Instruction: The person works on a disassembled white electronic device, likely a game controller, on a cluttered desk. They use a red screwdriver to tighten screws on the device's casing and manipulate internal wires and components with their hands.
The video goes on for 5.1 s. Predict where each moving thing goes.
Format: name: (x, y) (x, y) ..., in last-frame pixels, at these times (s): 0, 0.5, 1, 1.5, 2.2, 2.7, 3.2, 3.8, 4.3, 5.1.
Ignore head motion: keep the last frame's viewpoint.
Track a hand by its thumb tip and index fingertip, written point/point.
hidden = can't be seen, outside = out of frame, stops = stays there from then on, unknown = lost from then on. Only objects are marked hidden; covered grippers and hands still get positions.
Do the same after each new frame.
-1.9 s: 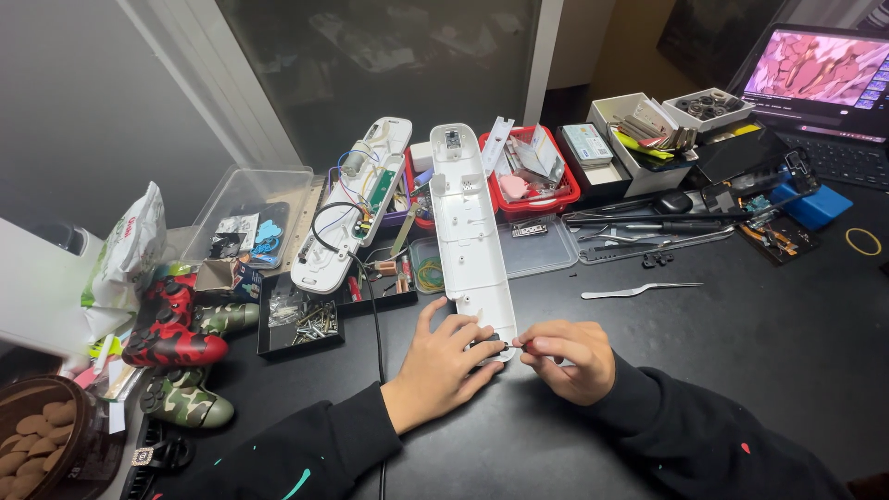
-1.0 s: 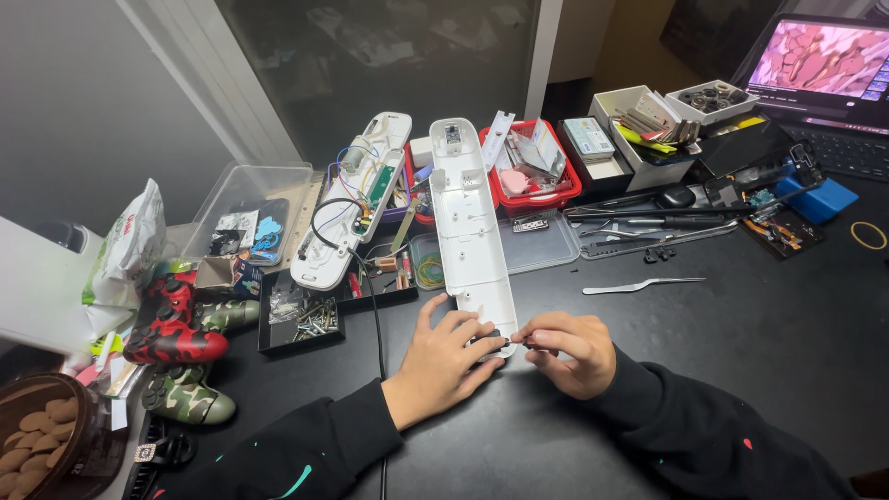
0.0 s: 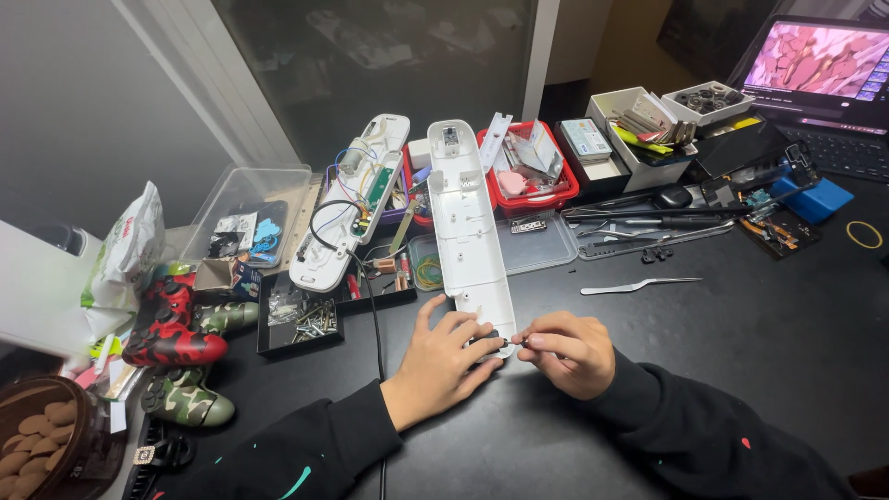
red-handled screwdriver: (529, 342) (532, 335) (612, 257) (591, 269) (514, 351) (506, 354) (504, 353) (508, 346) (505, 336) (538, 349)
left hand: (500, 358)/(499, 344) (500, 358)/(500, 343) (479, 364)/(502, 343) (481, 360)/(486, 330) (489, 362)/(488, 324) (489, 361)/(486, 318) (489, 362)/(488, 322) (491, 361)/(488, 322) (490, 361)/(489, 326) (494, 360)/(485, 340)
right hand: (522, 348)/(533, 341) (535, 330)/(536, 327) (602, 250)/(593, 234) (578, 275)/(577, 267) (506, 346)/(498, 335) (500, 347)/(498, 341) (503, 350)/(497, 341) (503, 347)/(498, 339) (496, 342)/(496, 335) (533, 365)/(531, 341)

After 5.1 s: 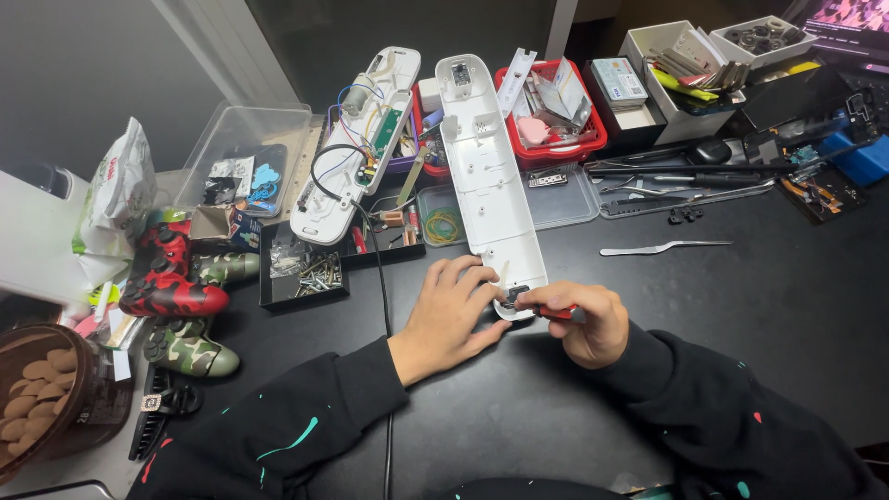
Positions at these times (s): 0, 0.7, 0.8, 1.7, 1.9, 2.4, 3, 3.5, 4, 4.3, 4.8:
red-handled screwdriver: (557, 314) (555, 317) (554, 316) (542, 316) (542, 312) (537, 315) (538, 314) (542, 317) (542, 316) (535, 307) (546, 313)
right hand: (551, 330)/(550, 304) (526, 328)/(546, 301) (525, 331)/(549, 303) (525, 323)/(536, 309) (528, 323)/(537, 310) (531, 320)/(530, 310) (529, 325)/(533, 317) (529, 337)/(537, 318) (531, 326)/(535, 317) (544, 330)/(536, 316) (524, 325)/(532, 318)

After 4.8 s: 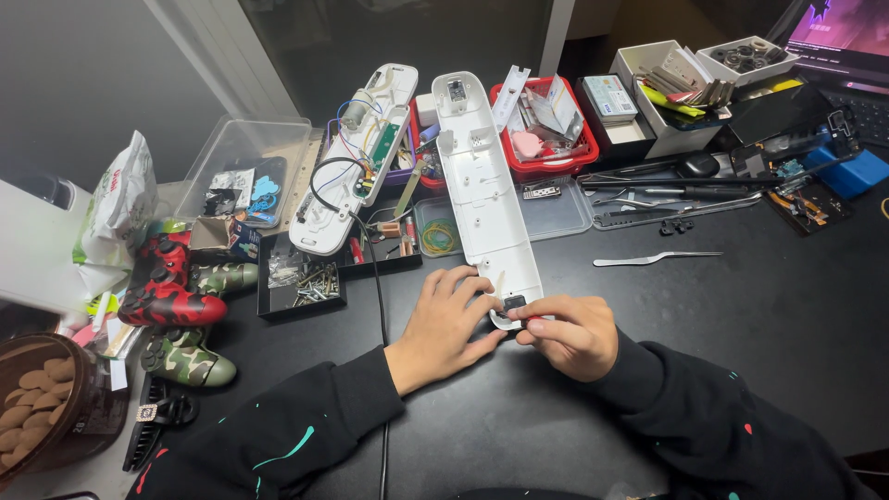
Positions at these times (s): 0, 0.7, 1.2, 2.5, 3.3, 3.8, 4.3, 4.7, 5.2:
red-handled screwdriver: (539, 321) (536, 318) (536, 321) (534, 322) (534, 315) (533, 320) (528, 305) (523, 301) (552, 295)
left hand: (502, 329)/(495, 309) (501, 330)/(496, 310) (502, 329)/(495, 309) (502, 331)/(497, 309) (502, 331)/(497, 310) (502, 331)/(497, 311) (501, 330)/(499, 298) (499, 332)/(499, 289) (499, 333)/(501, 289)
right hand: (518, 333)/(525, 326) (528, 330)/(525, 321) (515, 331)/(523, 322) (517, 333)/(530, 321) (518, 328)/(538, 316) (517, 327)/(527, 313) (523, 311)/(532, 292) (522, 309)/(520, 286) (539, 298)/(548, 285)

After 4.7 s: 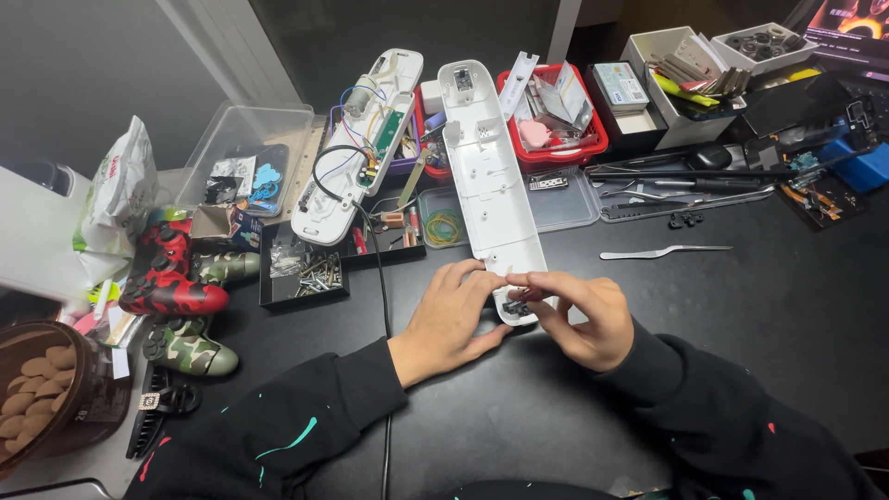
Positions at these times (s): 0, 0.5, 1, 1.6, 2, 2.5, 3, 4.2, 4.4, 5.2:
long white plastic casing shell: (490, 186) (490, 186) (488, 191) (467, 267) (461, 286) (417, 284) (371, 208) (502, 217) (504, 221) (501, 205)
red-handled screwdriver: (531, 293) (560, 288) (548, 313) (536, 339) (547, 325) (561, 308) (575, 291) (544, 360) (544, 358) (722, 199)
left hand: (504, 324)/(505, 280) (504, 325)/(507, 281) (502, 327)/(505, 283) (493, 318)/(413, 230) (410, 221)/(457, 220) (437, 268)/(465, 249) (476, 308)/(467, 269) (475, 280)/(462, 227) (476, 277)/(466, 226) (524, 357)/(508, 295)
right hand: (529, 301)/(528, 278) (547, 291)/(557, 278) (557, 264)/(526, 255) (508, 338)/(507, 327) (529, 313)/(526, 287) (578, 235)/(564, 227) (517, 331)/(507, 318) (529, 359)/(503, 338) (521, 354)/(504, 336) (689, 209)/(688, 199)

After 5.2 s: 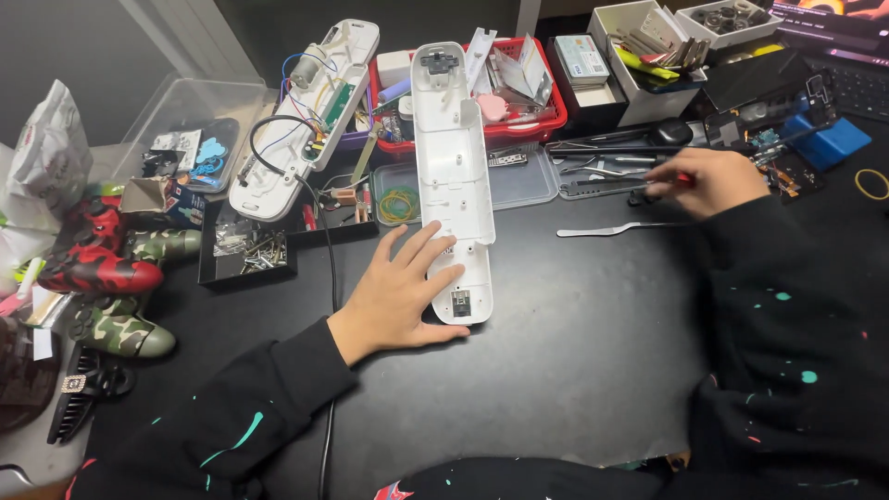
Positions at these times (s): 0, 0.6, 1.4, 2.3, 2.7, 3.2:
red-handled screwdriver: (682, 178) (592, 218) (571, 224) (501, 309) (504, 297) (502, 296)
small black plastic bracket: (642, 196) (569, 225) (515, 252) (465, 298) stops
left hand: (471, 336)/(456, 272) (468, 329)/(456, 270) (466, 329)/(455, 269) (467, 328)/(434, 288) (452, 295)/(435, 294) (451, 295)/(432, 298)
right hand: (650, 189)/(650, 178) (580, 227)/(579, 220) (551, 227)/(549, 216) (474, 299)/(473, 299) (481, 291)/(474, 292) (488, 289)/(472, 291)

